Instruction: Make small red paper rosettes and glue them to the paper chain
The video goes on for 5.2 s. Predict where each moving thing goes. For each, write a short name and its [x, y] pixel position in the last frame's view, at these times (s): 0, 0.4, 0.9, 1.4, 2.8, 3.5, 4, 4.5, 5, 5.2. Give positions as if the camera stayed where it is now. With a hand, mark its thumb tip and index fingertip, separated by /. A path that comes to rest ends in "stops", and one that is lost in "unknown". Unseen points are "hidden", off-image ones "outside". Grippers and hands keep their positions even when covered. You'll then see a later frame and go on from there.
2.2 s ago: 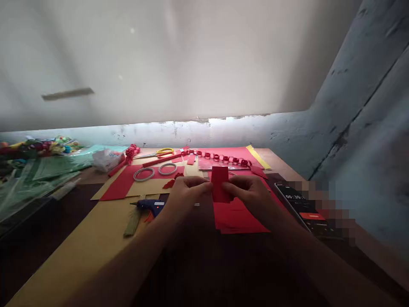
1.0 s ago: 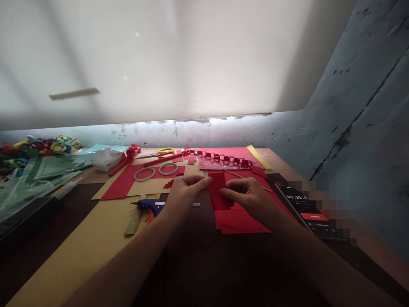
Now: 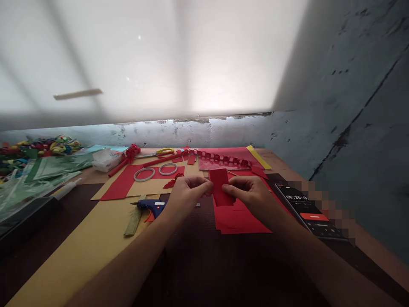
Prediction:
small red paper piece: [220, 187] [222, 185] [223, 182] [224, 180] [227, 175] [217, 181] [214, 185] [217, 186] [219, 191] [219, 193]
left hand: [214, 182]/[213, 188] [217, 185]/[216, 191] [221, 186]/[220, 194] [219, 186]/[218, 196] [215, 184]/[212, 191] [215, 185]/[215, 178] [207, 176]/[207, 175] [215, 183]/[214, 176] [220, 185]/[220, 184] [220, 185]/[219, 188]
right hand: [222, 185]/[226, 197] [222, 183]/[227, 196] [225, 179]/[229, 192] [224, 178]/[225, 188] [227, 175]/[229, 184] [218, 186]/[220, 194] [221, 184]/[222, 171] [223, 181]/[220, 178] [220, 185]/[219, 185] [221, 187]/[218, 189]

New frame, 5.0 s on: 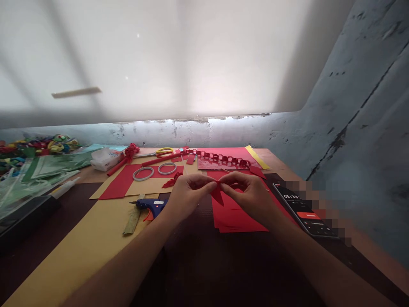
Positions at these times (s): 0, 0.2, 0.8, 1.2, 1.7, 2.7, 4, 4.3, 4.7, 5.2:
small red paper piece: [217, 190] [217, 192] [216, 185] [215, 184] [215, 183] [215, 184] [213, 185] [213, 181] [213, 181] [214, 187]
left hand: [219, 184]/[219, 183] [218, 184]/[218, 187] [217, 182]/[217, 182] [216, 183]/[215, 184] [219, 187]/[218, 190] [218, 184]/[219, 189] [222, 187]/[220, 190] [219, 184]/[219, 187] [214, 183]/[215, 185] [223, 190]/[220, 196]

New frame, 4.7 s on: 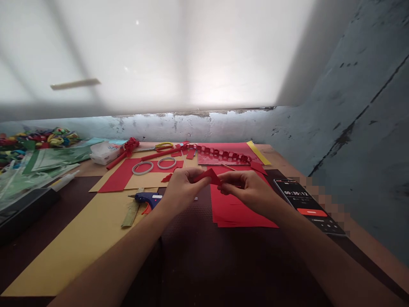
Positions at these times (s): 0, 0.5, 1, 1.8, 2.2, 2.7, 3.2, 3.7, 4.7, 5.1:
small red paper piece: [212, 176] [213, 181] [219, 181] [221, 179] [217, 179] [215, 181] [217, 182] stops
left hand: [213, 178]/[214, 180] [222, 185]/[219, 191] [218, 179]/[218, 186] [218, 180]/[215, 174] [213, 175]/[212, 175] [215, 179]/[212, 175] [222, 184]/[223, 178] [217, 180]/[217, 179] [216, 178]/[217, 181] [217, 178]/[217, 184]
right hand: [219, 184]/[212, 181] [216, 181]/[213, 182] [223, 176]/[218, 178] [224, 174]/[221, 180] [221, 176]/[220, 187] [217, 179]/[213, 181] [219, 178]/[215, 180] [218, 180]/[214, 181] [212, 189]/[213, 196] [213, 189]/[214, 195]

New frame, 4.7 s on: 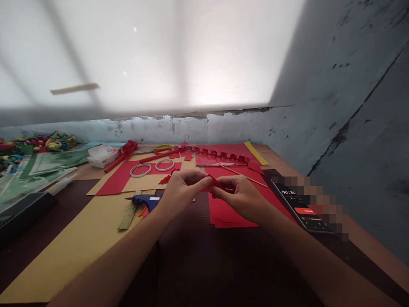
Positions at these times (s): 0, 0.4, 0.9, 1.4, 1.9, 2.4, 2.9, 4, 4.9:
left hand: [212, 178]/[213, 181] [213, 178]/[213, 184] [215, 189]/[217, 168] [214, 186]/[216, 178] [214, 184]/[217, 180] [213, 176]/[212, 178] [210, 174]/[208, 179] [210, 175]/[209, 179] [208, 173]/[206, 173]
right hand: [208, 189]/[210, 196] [209, 189]/[210, 195] [215, 178]/[218, 187] [219, 177]/[221, 186] [218, 175]/[216, 177] [214, 177]/[210, 177] [211, 180]/[208, 176] [216, 175]/[210, 169] [209, 184]/[209, 180]

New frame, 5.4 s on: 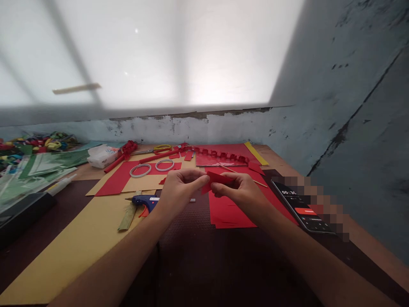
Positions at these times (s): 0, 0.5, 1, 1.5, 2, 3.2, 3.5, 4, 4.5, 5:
small red paper piece: [213, 180] [215, 181] [215, 182] [217, 182] [215, 182] [215, 181] [214, 183] [216, 181] [213, 190] [217, 183]
left hand: [210, 176]/[210, 179] [209, 176]/[210, 180] [209, 174]/[212, 180] [214, 182]/[214, 190] [210, 182]/[211, 190] [211, 176]/[214, 184] [212, 177]/[215, 182] [211, 177]/[212, 187] [210, 178]/[209, 187] [218, 188]/[222, 181]
right hand: [210, 184]/[208, 185] [210, 185]/[208, 187] [212, 186]/[208, 190] [213, 186]/[213, 190] [212, 184]/[212, 192] [210, 186]/[217, 196] [210, 189]/[215, 200] [213, 184]/[216, 194] [213, 183]/[210, 185] [218, 175]/[218, 178]

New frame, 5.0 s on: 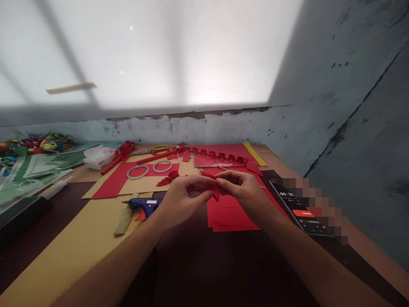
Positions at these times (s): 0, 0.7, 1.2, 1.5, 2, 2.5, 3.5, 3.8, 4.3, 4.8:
small red paper piece: [214, 186] [213, 184] [213, 184] [211, 184] [209, 185] [209, 187] [207, 175] stops
left hand: [215, 192]/[220, 184] [212, 188]/[217, 182] [216, 198]/[218, 181] [213, 189]/[213, 182] [209, 180]/[211, 180] [213, 186]/[212, 182] [210, 181]/[207, 168] [210, 182]/[209, 168] [209, 181]/[207, 169] [209, 180]/[210, 179]

